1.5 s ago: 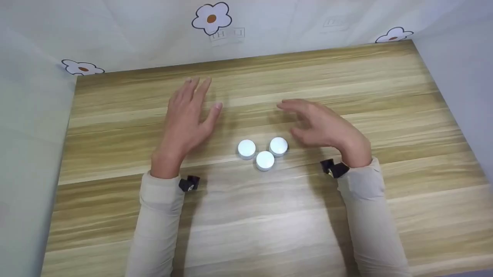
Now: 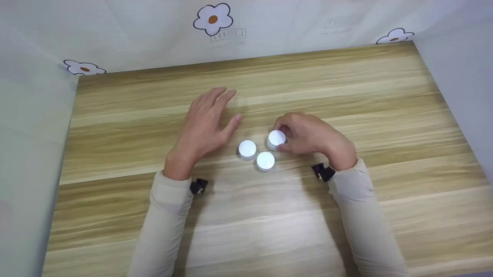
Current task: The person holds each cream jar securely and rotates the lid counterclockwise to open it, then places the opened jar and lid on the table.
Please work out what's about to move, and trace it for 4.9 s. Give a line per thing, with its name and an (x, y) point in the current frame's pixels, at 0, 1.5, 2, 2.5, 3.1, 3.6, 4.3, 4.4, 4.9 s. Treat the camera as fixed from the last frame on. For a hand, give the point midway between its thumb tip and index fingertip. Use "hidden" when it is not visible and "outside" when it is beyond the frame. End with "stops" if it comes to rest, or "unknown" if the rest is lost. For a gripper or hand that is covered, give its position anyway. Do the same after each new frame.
small white cream jar: (275, 142) (253, 121) stops
round white jar lid: (277, 138) (259, 116) stops
left hand: (234, 106) (254, 123) stops
right hand: (275, 144) (254, 122) (253, 122) stops

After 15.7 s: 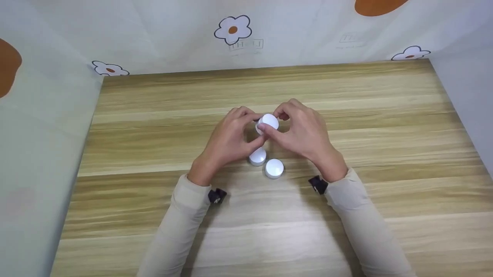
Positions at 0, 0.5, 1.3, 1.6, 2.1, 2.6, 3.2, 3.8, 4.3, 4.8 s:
round white jar lid: (270, 122) (269, 122) (269, 122) (268, 121) (268, 121) (268, 121) (267, 122) (267, 124) (268, 121) (283, 112)
right hand: (265, 126) (265, 126) (265, 125) (264, 125) (265, 124) (266, 126) (265, 126) (263, 129) (263, 125) (278, 112)

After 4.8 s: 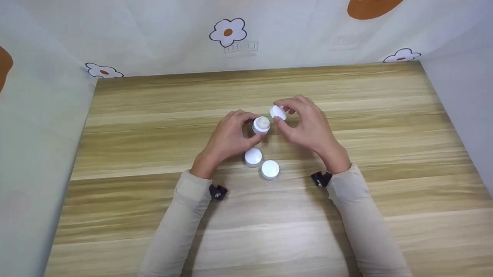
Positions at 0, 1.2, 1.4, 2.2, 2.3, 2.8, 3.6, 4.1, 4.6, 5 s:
small white cream jar: (261, 125) (272, 115) (274, 114) (274, 114) (273, 115) (273, 115) (273, 115) (273, 115) (273, 115) hidden
round white jar lid: (278, 113) (291, 110) (292, 110) (292, 111) (292, 111) (291, 112) (291, 112) (291, 112) (291, 112) hidden
small white cream jar with lid: (270, 170) (270, 170) (270, 170) (270, 170) (270, 170) (270, 170) (270, 170) (269, 167) (273, 143) (262, 122)
left hand: (259, 129) (271, 120) (272, 119) (271, 119) (270, 119) (259, 118) (258, 145) (256, 151) (258, 145) (257, 128)
right hand: (274, 114) (287, 113) (289, 114) (292, 117) (292, 117) (292, 119) (271, 172) (268, 172) (273, 147) (261, 127)

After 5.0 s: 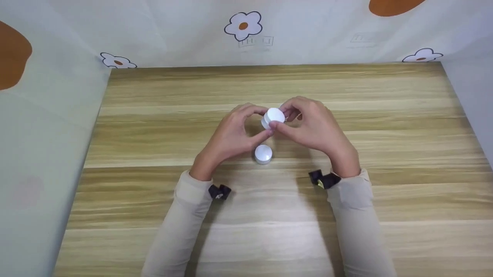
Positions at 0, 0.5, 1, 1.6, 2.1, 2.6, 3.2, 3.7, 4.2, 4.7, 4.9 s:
right hand: (272, 124) (267, 117) (265, 117) stops

